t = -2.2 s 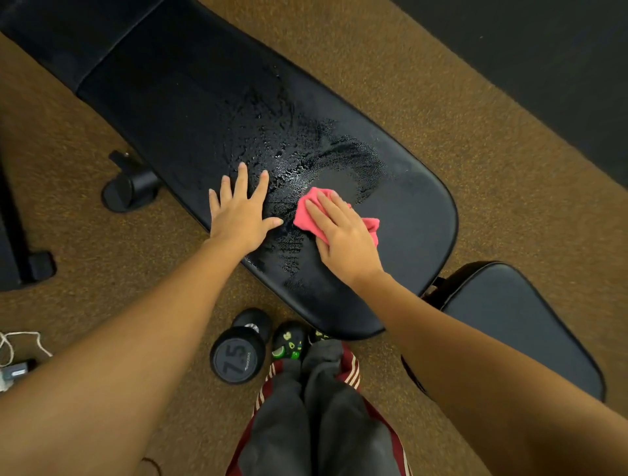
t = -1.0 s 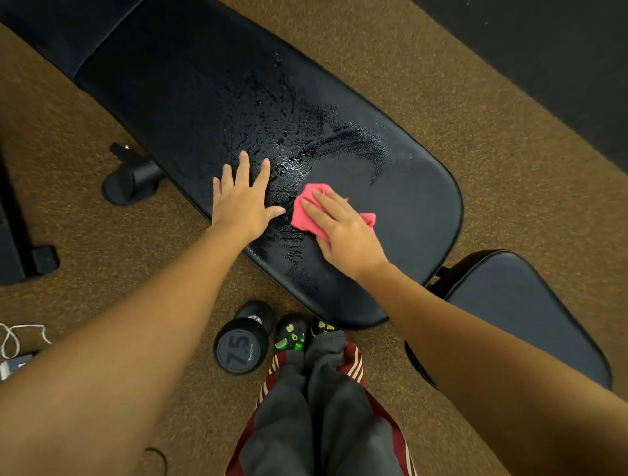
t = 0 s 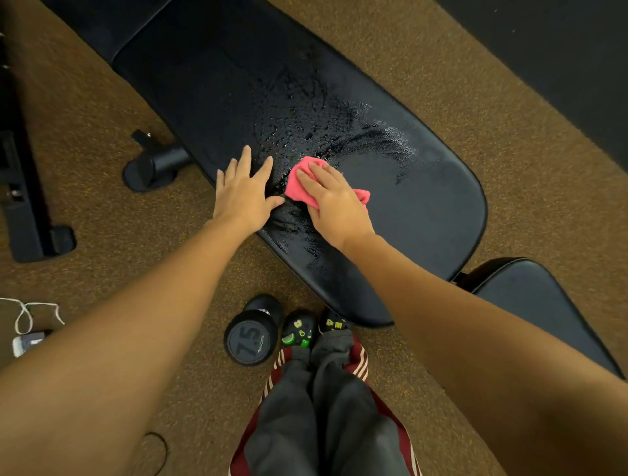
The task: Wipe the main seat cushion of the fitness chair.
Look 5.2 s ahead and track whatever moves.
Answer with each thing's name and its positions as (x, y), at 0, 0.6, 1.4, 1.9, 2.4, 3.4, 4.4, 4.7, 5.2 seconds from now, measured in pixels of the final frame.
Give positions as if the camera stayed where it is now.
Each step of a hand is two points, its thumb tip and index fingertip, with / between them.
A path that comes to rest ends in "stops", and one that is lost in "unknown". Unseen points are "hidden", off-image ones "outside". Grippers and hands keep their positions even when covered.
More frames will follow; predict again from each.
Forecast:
pink cleaning cloth: (315, 184) (320, 203) (308, 242) (300, 216) (267, 189) (258, 195) (296, 240) (293, 239) (259, 198)
left hand: (280, 193)/(268, 150) (278, 199)/(267, 153) (273, 193)/(268, 154) (265, 173)/(263, 157) (269, 172)/(257, 141) (269, 193)/(267, 177) (302, 248)/(303, 228) (302, 251)/(304, 224) (264, 203)/(262, 180)
right hand: (313, 202)/(305, 174) (317, 225)/(309, 193) (308, 263)/(293, 238) (297, 221)/(294, 189) (305, 147)/(286, 154) (331, 184)/(343, 152) stops

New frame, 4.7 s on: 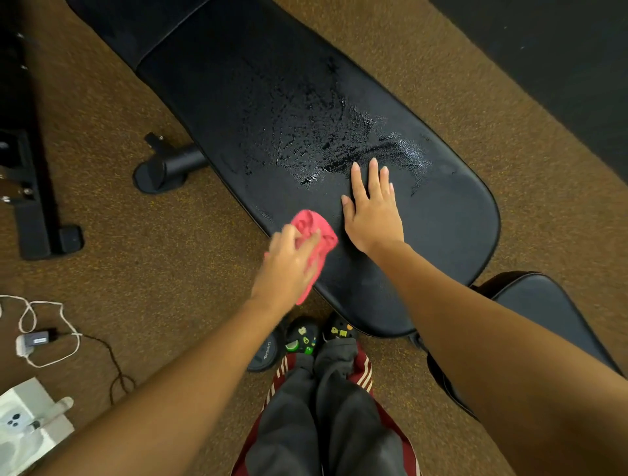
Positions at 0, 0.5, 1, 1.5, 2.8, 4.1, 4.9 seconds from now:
pink cleaning cloth: (308, 246) (276, 204) (317, 179) (303, 177) (251, 172) (387, 115) (369, 126)
left hand: (317, 259)/(319, 232) (280, 210)/(279, 187) (327, 181)/(329, 152) (313, 178)/(309, 158) (255, 175)/(241, 143) (326, 170)/(286, 107) (314, 198)/(287, 117)
right hand: (346, 194)/(359, 163) (346, 194)/(359, 162) (344, 194)/(358, 163) (345, 194)/(358, 171) (346, 194)/(358, 170) (378, 84)/(388, 83) (363, 127)/(366, 94)

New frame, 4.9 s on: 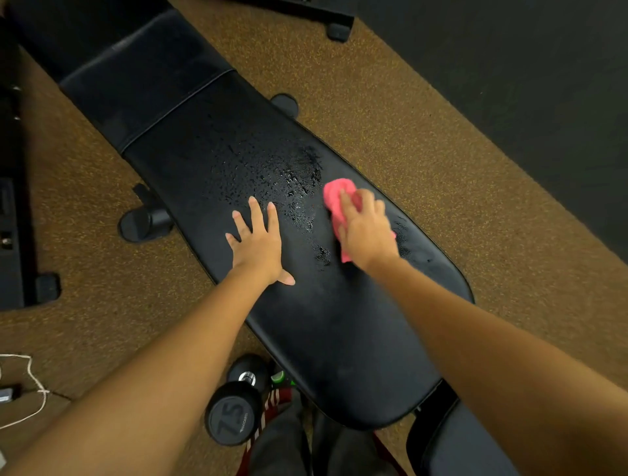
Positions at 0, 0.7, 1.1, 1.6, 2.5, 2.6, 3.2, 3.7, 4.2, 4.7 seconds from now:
pink cleaning cloth: (347, 214) (358, 208) (341, 223) (368, 228) (405, 238) (410, 238) (418, 257) (338, 230) (317, 231) (318, 221)
left hand: (293, 283)/(268, 203) (293, 282)/(269, 202) (293, 283)/(269, 203) (293, 282)/(268, 203) (316, 287)/(305, 208) (316, 287)/(305, 208) (316, 287)/(306, 208) (280, 232)/(260, 186) (261, 267)/(230, 209) (260, 267)/(229, 209)
right hand: (341, 216)/(345, 184) (351, 210)/(360, 177) (337, 229)/(336, 196) (360, 236)/(365, 203) (398, 240)/(411, 213) (401, 241)/(419, 216) (405, 261)/(425, 236) (327, 235)/(334, 202) (309, 244)/(311, 209) (311, 232)/(311, 198)

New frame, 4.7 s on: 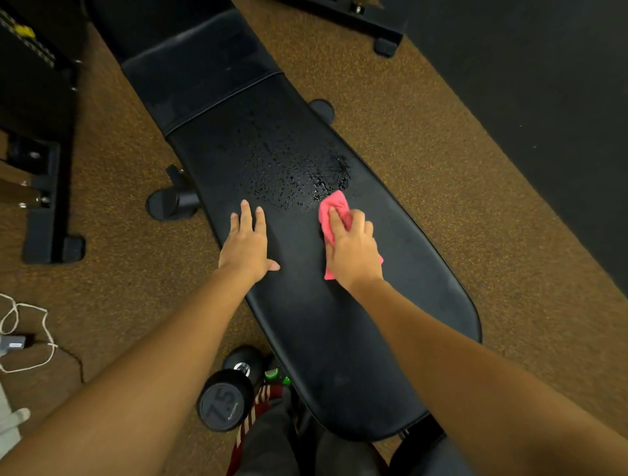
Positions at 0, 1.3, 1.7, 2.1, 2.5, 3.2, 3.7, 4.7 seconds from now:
pink cleaning cloth: (339, 229) (338, 206) (330, 174) (328, 190) (329, 197) (331, 163) (321, 156) (298, 172)
left hand: (276, 264)/(255, 204) (279, 263)/(256, 206) (262, 211)/(261, 138) (257, 216)/(261, 148) (258, 217)/(261, 148) (258, 215)/(261, 147) (258, 215)/(261, 146) (263, 188)/(261, 138)
right hand: (330, 238)/(335, 205) (331, 209)/(342, 178) (320, 175)/(338, 152) (318, 192)/(336, 170) (318, 198)/(340, 176) (323, 163)/(341, 142) (312, 159)/(330, 136) (289, 169)/(309, 147)

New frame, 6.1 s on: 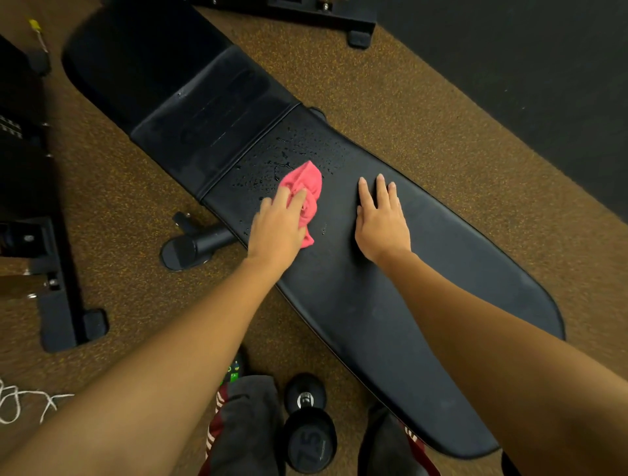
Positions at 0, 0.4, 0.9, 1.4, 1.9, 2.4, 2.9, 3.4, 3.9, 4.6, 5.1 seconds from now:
pink cleaning cloth: (301, 198) (308, 204) (308, 203) (294, 208) (254, 199) (261, 207) (252, 201) (247, 164) (256, 177) (248, 168) (285, 161)
left hand: (303, 223)/(303, 186) (304, 228)/(305, 193) (306, 227)/(307, 194) (296, 232)/(291, 197) (256, 220)/(252, 189) (264, 228)/(261, 194) (257, 219)/(251, 185) (250, 182)/(246, 150) (257, 195)/(256, 166) (255, 188)/(247, 155) (289, 177)/(285, 147)
right hand: (363, 204)/(366, 176) (361, 204)/(366, 177) (362, 204)/(367, 176) (359, 204)/(365, 175) (306, 216)/(308, 184) (306, 216)/(307, 185) (304, 216)/(306, 185) (302, 208)/(307, 178) (299, 205)/(306, 175) (302, 208)/(310, 179) (305, 206)/(312, 181)

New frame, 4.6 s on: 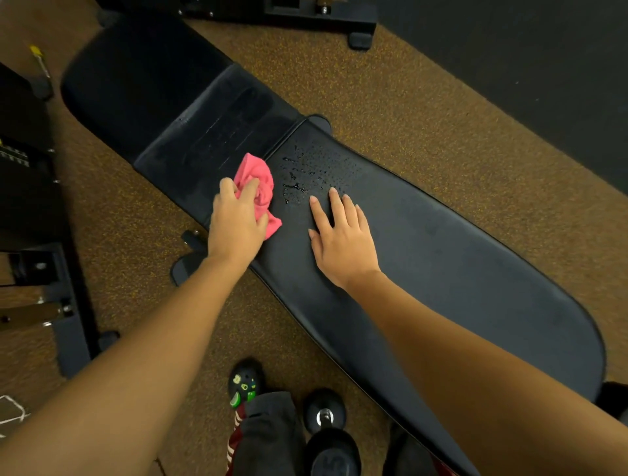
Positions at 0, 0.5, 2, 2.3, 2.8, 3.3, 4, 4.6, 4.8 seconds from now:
pink cleaning cloth: (255, 191) (293, 182) (319, 168) (301, 152) (306, 151) (343, 172) (371, 192) (316, 200) (229, 201)
left hand: (263, 212)/(253, 178) (298, 199)/(292, 167) (278, 180)/(263, 150) (287, 221)/(251, 155) (284, 223)/(250, 156) (285, 223)/(250, 155) (287, 222)/(251, 155) (227, 191)/(221, 178) (205, 172)/(218, 164)
right hand: (313, 230)/(320, 198) (316, 228)/(322, 200) (303, 155)/(317, 121) (286, 162)/(291, 131) (294, 160)/(301, 134) (329, 157)/(345, 135) (359, 181)/(376, 158) (333, 154)/(337, 158) (245, 157)/(231, 171)

